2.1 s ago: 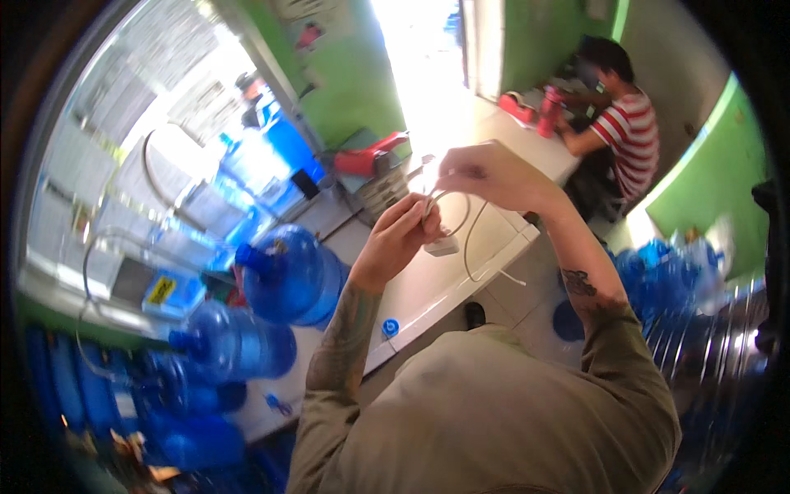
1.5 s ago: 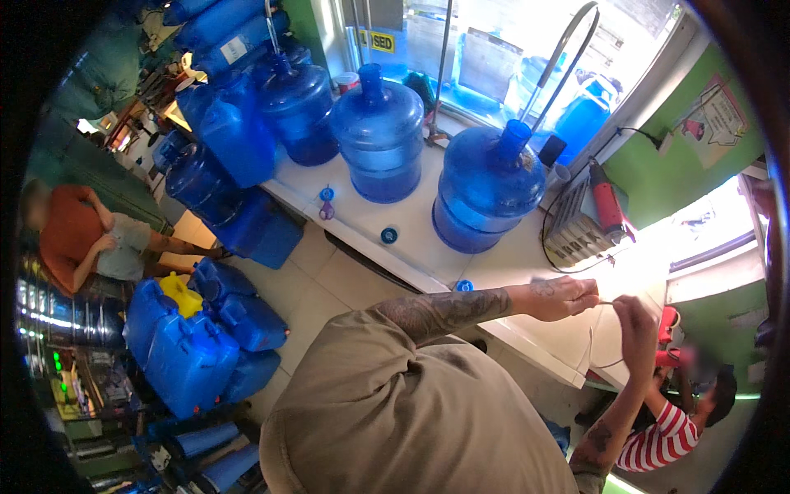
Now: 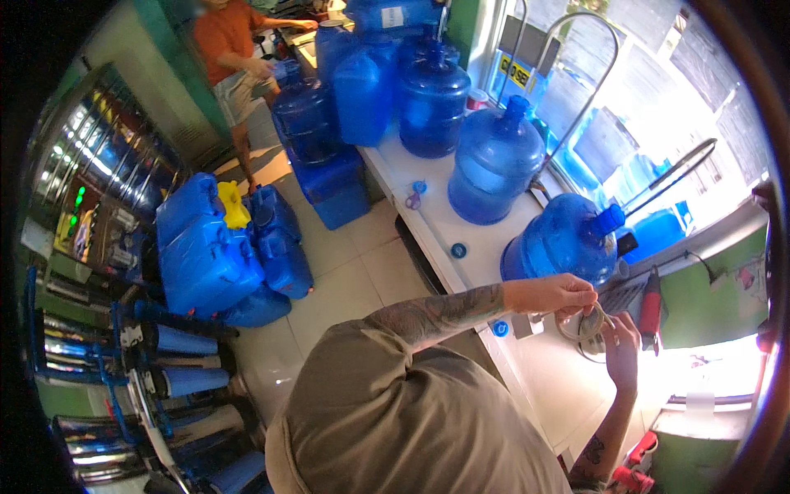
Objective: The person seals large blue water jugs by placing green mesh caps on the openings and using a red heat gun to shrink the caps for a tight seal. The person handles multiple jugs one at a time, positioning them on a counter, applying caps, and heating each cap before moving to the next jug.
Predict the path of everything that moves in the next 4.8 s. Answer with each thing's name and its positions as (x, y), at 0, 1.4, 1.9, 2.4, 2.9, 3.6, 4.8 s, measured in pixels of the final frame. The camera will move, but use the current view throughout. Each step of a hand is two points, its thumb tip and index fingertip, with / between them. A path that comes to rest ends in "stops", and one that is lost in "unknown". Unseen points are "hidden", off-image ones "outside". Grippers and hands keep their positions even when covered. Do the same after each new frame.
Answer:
white charger with cable: (543, 324) (602, 308) (648, 351) (690, 387) (738, 360) hidden hidden
left hand: (596, 294)/(585, 316) (620, 258)/(621, 275) (660, 327)/(649, 331) (705, 374)/(699, 370) (736, 366)/(743, 342) unknown
right hand: (605, 326)/(604, 322) (567, 332)/(591, 307) (633, 364)/(655, 350) (676, 396)/(693, 392) (732, 367)/(745, 361) (705, 400)/(714, 398) (648, 407)/(649, 404)

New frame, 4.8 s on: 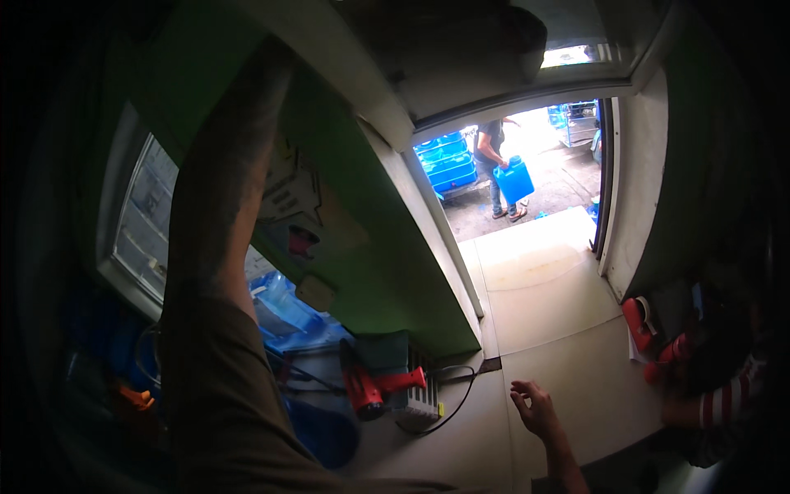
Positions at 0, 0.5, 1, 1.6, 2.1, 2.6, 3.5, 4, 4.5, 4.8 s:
right hand: (514, 394)/(515, 386) (486, 415)/(485, 406) (368, 472)/(370, 463) outside (360, 487)/(361, 474) (286, 480)/(288, 470) (253, 434)/(251, 430) (235, 435)/(229, 428) (159, 478)/(150, 470) (164, 483)/(156, 476)

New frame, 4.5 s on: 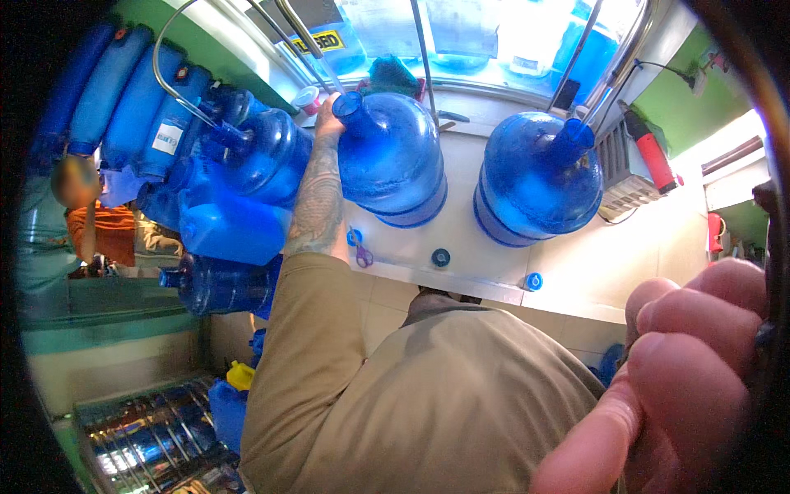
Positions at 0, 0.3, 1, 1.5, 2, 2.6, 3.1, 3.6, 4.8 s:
left hand: (350, 100)/(344, 102) (349, 100)/(342, 101) (348, 104)/(341, 99) (345, 100)/(338, 95) (350, 94)/(343, 100) (350, 99)/(345, 97) (351, 97)/(346, 95) (351, 94)/(348, 93) (373, 124)/(371, 118)
right hand: (553, 413)/(574, 418) (569, 415)/(592, 416) (556, 419)/(578, 420) (540, 415)/(562, 414) (536, 418)/(562, 418) (521, 421)/(550, 422) (520, 401)/(555, 399) (475, 159)/(480, 144) (492, 270)/(500, 256)

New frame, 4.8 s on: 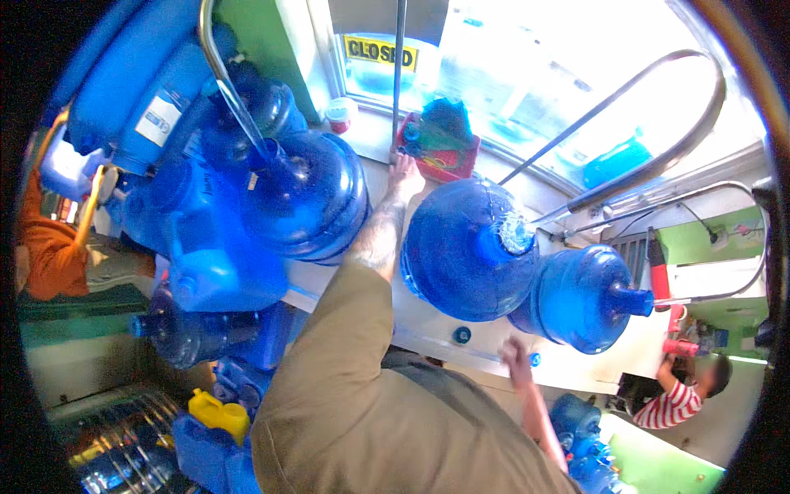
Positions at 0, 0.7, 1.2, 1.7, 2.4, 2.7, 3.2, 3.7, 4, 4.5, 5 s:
left hand: (416, 172)/(411, 161) (387, 162)/(383, 139) (455, 234)/(423, 216) (452, 231)/(422, 217) (518, 203)/(507, 193) (528, 206)/(515, 198) (589, 300)/(580, 275) (582, 299)/(579, 276) unknown
right hand: (508, 351)/(515, 337) (594, 339)/(595, 334) (565, 246)/(560, 236) (558, 248)/(557, 235) (522, 376)/(528, 363) (514, 366)/(524, 352) (561, 267)/(569, 253) (562, 252)/(561, 238) (565, 252)/(564, 239) (560, 250)/(556, 238) (558, 253)/(554, 244)

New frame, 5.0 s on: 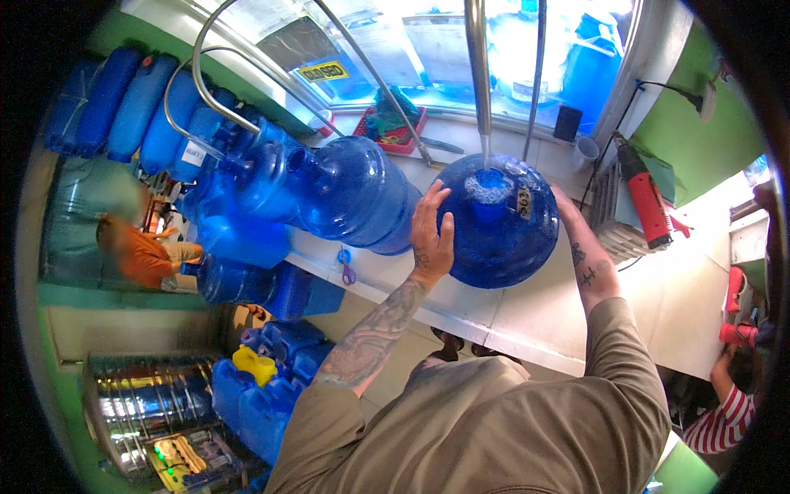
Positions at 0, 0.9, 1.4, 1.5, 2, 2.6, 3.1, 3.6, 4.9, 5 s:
dark blue water jug with handwritten label: (491, 221) (481, 255) (487, 250) (490, 250) (496, 239) (503, 238) stops
light blue ribbed water jug: (354, 194) (354, 194) (354, 194) (354, 194) (354, 194) (354, 194) (354, 194) (354, 194) (363, 209) (377, 207)
dark teal jug cap: (414, 287) (414, 287) (414, 287) (414, 287) (414, 287) (414, 287) (410, 224) (312, 160) (321, 165) (338, 161)
left hand: (449, 215)/(447, 191) (490, 148)/(510, 154) (526, 189)/(533, 176) (478, 206)/(483, 178) (366, 146)/(366, 143) (364, 119)/(370, 113) (285, 149)/(325, 141) (350, 149)/(355, 145) (330, 144)/(350, 138) (347, 136)/(370, 132)
right hand: (532, 202)/(531, 194) (497, 205)/(500, 173) (526, 218)/(537, 200) (528, 222)/(544, 200) (528, 227)/(586, 224) (415, 294)/(415, 274) (396, 234)/(408, 207) (312, 173)/(314, 146) (332, 204)/(315, 175) (347, 200)/(332, 169)

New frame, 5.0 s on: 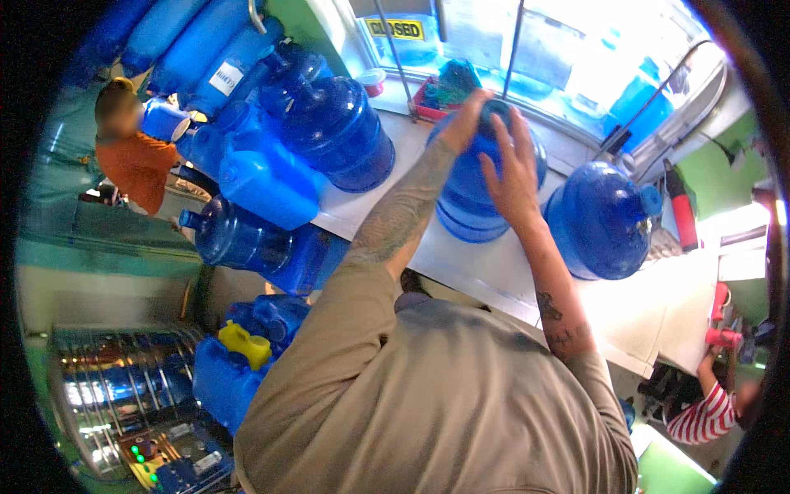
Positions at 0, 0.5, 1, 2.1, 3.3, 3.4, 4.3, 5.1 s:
dark blue water jug with small sticker: (337, 132) (337, 132) (337, 132) (340, 126) (384, 131) stops
light blue jug cap: (391, 224) (391, 224) hidden (300, 84) (345, 85) stops
purple-handled scissors: (397, 243) (398, 240) (419, 241) (410, 226) stops
bunch of green cap seals: hidden hidden hidden hidden hidden hidden (620, 261) (589, 255)
left hand: (483, 93)/(501, 98) (379, 182)/(384, 181) (407, 235)/(411, 225) (288, 82)/(311, 82) (489, 139)/(484, 118) (494, 131)/(489, 122) (472, 133)/(467, 127) (579, 247)/(588, 211)
right hand: (488, 156)/(496, 118) (395, 244)/(406, 223) (427, 232)/(431, 213) (382, 206)/(389, 181) (602, 287)/(613, 280) (613, 267)/(628, 259) (614, 256)/(620, 253) (606, 258)/(595, 244)

